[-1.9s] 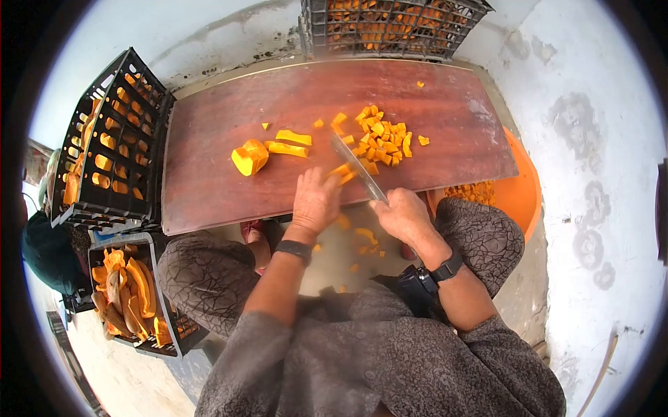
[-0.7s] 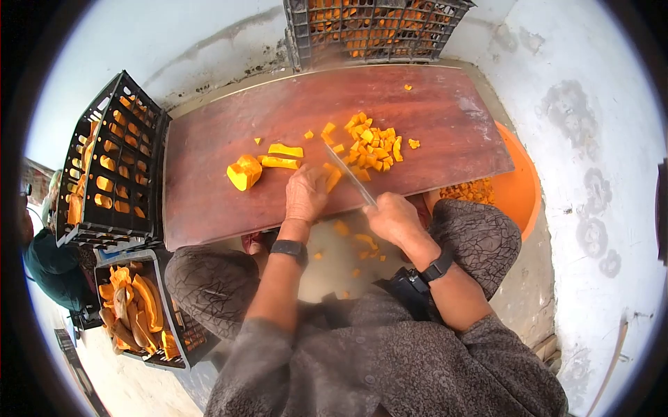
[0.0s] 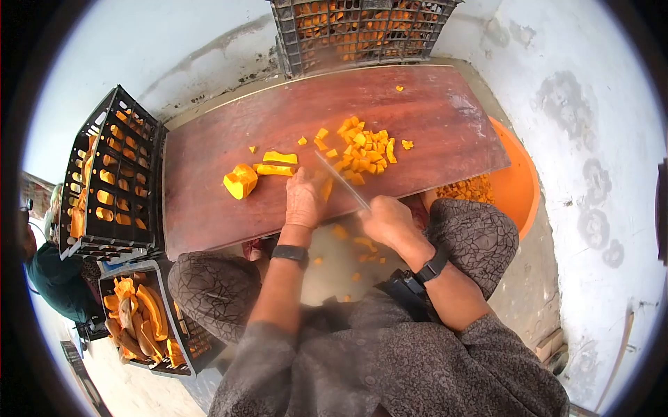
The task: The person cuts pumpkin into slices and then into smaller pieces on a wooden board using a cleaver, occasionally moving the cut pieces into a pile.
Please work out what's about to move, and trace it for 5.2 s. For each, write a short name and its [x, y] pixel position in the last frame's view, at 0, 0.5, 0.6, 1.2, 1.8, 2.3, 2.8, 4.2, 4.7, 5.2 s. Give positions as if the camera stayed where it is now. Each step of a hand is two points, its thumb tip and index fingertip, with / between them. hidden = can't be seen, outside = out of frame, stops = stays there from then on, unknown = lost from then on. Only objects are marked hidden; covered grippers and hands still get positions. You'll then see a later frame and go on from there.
steel cleaver: [342, 180] [343, 180] [343, 180] [348, 174] [344, 166] [342, 179] [343, 180] [341, 181] [330, 179] [334, 165]
orange pumpkin strip: [326, 188] [338, 194] [338, 194] [331, 181] [329, 181] [327, 187] [326, 185] [325, 187] stops
left hand: [317, 186]/[326, 171] [297, 184]/[298, 173] [292, 187]/[293, 169] [342, 204]/[339, 181] [323, 196]/[322, 183] [322, 198]/[323, 187] [320, 196]/[321, 189] [319, 197]/[323, 186] stops
right hand: [362, 213]/[373, 216] [362, 212]/[372, 216] [362, 211]/[373, 214] [363, 206]/[376, 214] [360, 203]/[372, 210] [359, 212]/[376, 218] [362, 216]/[376, 222] [358, 214]/[374, 228] [353, 218]/[363, 227] [347, 198]/[356, 212]

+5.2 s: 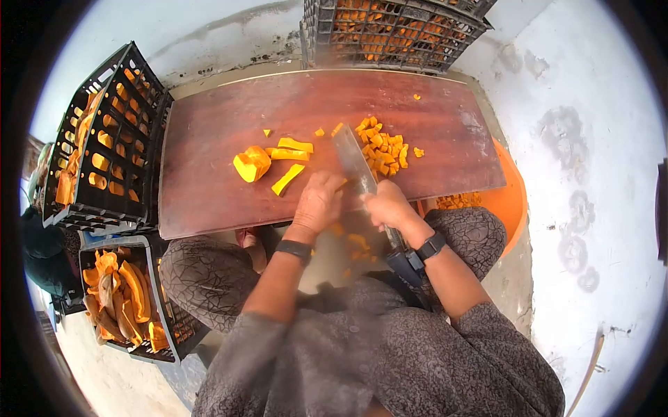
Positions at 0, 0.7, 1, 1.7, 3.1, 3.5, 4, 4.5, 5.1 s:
steel cleaver: [355, 162] [355, 176] [353, 178] [352, 167] [357, 176] [352, 167] [361, 169] [371, 168] [358, 173]
orange pumpkin strip: [288, 179] [288, 179] [288, 179] [288, 179] [288, 179] [288, 179] [283, 183] [304, 174] [338, 182]
left hand: [337, 194]/[342, 180] [334, 195]/[336, 186] [334, 195]/[336, 186] [336, 194]/[340, 185] [339, 191]/[344, 181] [339, 192]/[345, 181] [318, 179]/[319, 164] [304, 187]/[301, 172] [332, 195]/[333, 181]
right hand: [362, 196]/[369, 210] [368, 212]/[379, 226] [366, 214]/[378, 224] [363, 203]/[367, 210] [372, 214]/[380, 224] [366, 201]/[371, 211] [373, 204]/[379, 215] [380, 201]/[386, 212] [370, 205]/[381, 218]

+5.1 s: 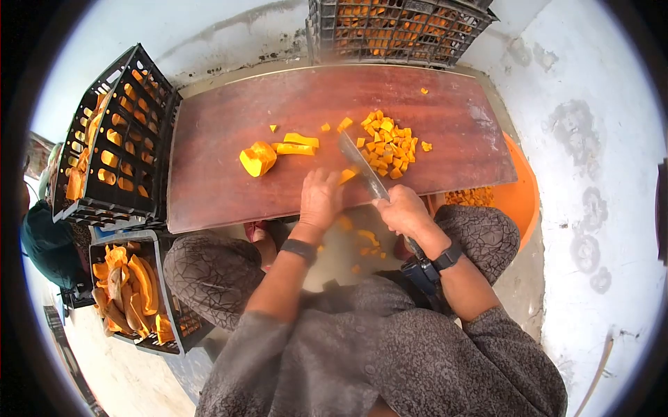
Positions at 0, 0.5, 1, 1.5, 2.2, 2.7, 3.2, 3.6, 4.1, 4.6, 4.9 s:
steel cleaver: [362, 167] [361, 169] [347, 159] [362, 154] [357, 163] [363, 155] [357, 166] [347, 163] [358, 156] [357, 165] [355, 166]
left hand: [338, 189]/[338, 175] [341, 188]/[342, 176] stops
right hand: [375, 200]/[386, 212] [377, 201]/[390, 213] [368, 193]/[378, 198] [375, 190]/[382, 203] [378, 200]/[382, 210] [375, 190]/[380, 197] [372, 201]/[383, 213] [371, 200]/[376, 207] [370, 190]/[374, 197] [373, 200]/[383, 212] [375, 202]/[383, 212]

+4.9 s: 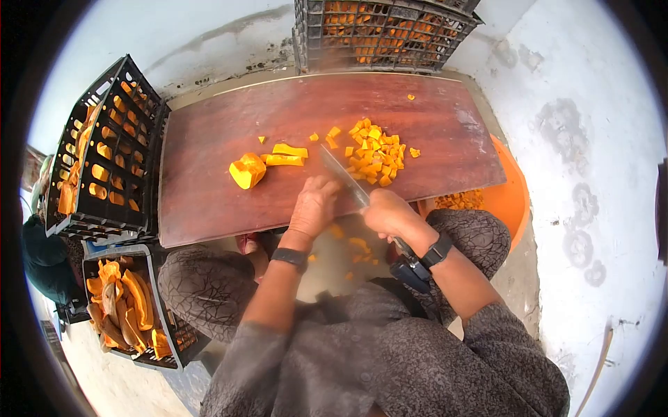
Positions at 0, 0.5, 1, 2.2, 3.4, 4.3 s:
orange pumpkin strip: [284, 161] [284, 161] [284, 161] [281, 160] [329, 185] [325, 187]
left hand: [332, 197]/[337, 189] [331, 198]/[334, 191] [332, 198]/[332, 191] [309, 180]/[311, 165] [331, 196]/[329, 182] [324, 205]/[324, 184]
right hand: [365, 210]/[374, 220] [358, 201]/[363, 209] [359, 211]/[371, 221] [364, 208]/[375, 222] [366, 204]/[377, 218] [358, 214]/[370, 220]

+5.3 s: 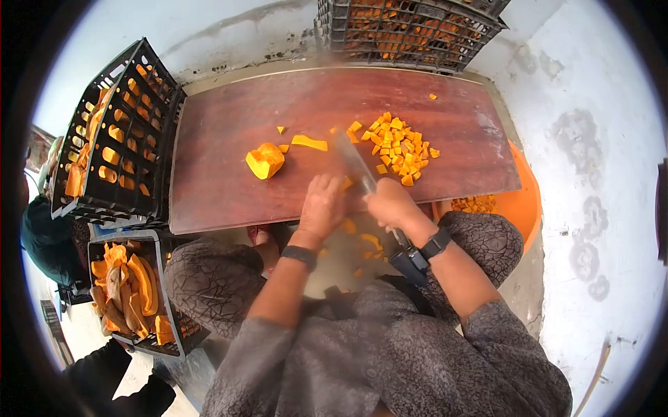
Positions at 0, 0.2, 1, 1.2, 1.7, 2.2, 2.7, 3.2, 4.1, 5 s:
steel cleaver: [354, 163] [359, 166] [344, 171] [336, 166] [354, 165] [349, 174] [346, 166] [353, 170] [345, 166] [343, 180]
right hand: [370, 200]/[373, 207] [370, 197]/[379, 213] [373, 211]/[379, 221] [363, 207]/[367, 210] [368, 199]/[379, 216] [368, 211]/[380, 216] [366, 202]/[371, 209] [371, 206]/[384, 218] [368, 206]/[370, 209] [363, 212]/[379, 225]

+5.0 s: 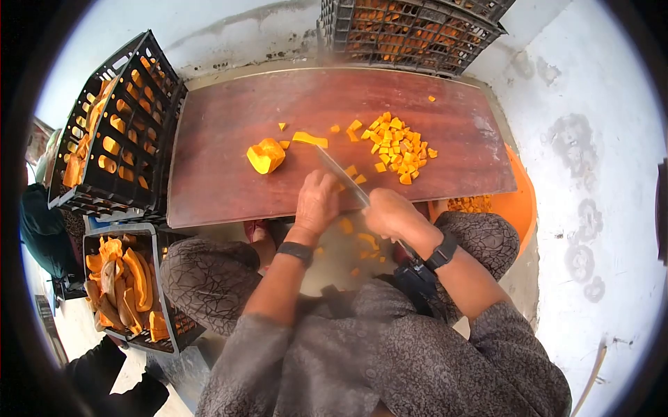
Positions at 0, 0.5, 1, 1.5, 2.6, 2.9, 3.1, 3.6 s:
steel cleaver: [343, 176] [350, 163] [353, 182] [375, 173] [349, 173] [339, 168] [351, 163] [348, 173]
curved orange pumpkin strip: [310, 139] [310, 139] [310, 139] [320, 143] [341, 181] stops
left hand: [332, 190]/[334, 181] [331, 188]/[334, 180] [288, 158]/[290, 150] [316, 157]/[323, 140] [339, 190]/[343, 183] stops
right hand: [363, 208]/[378, 221] [362, 200]/[366, 210] [369, 215]/[381, 228] [387, 208]/[396, 223] [369, 207]/[382, 209] [369, 202]/[370, 203] [366, 200]/[376, 211] [367, 206]/[382, 209]

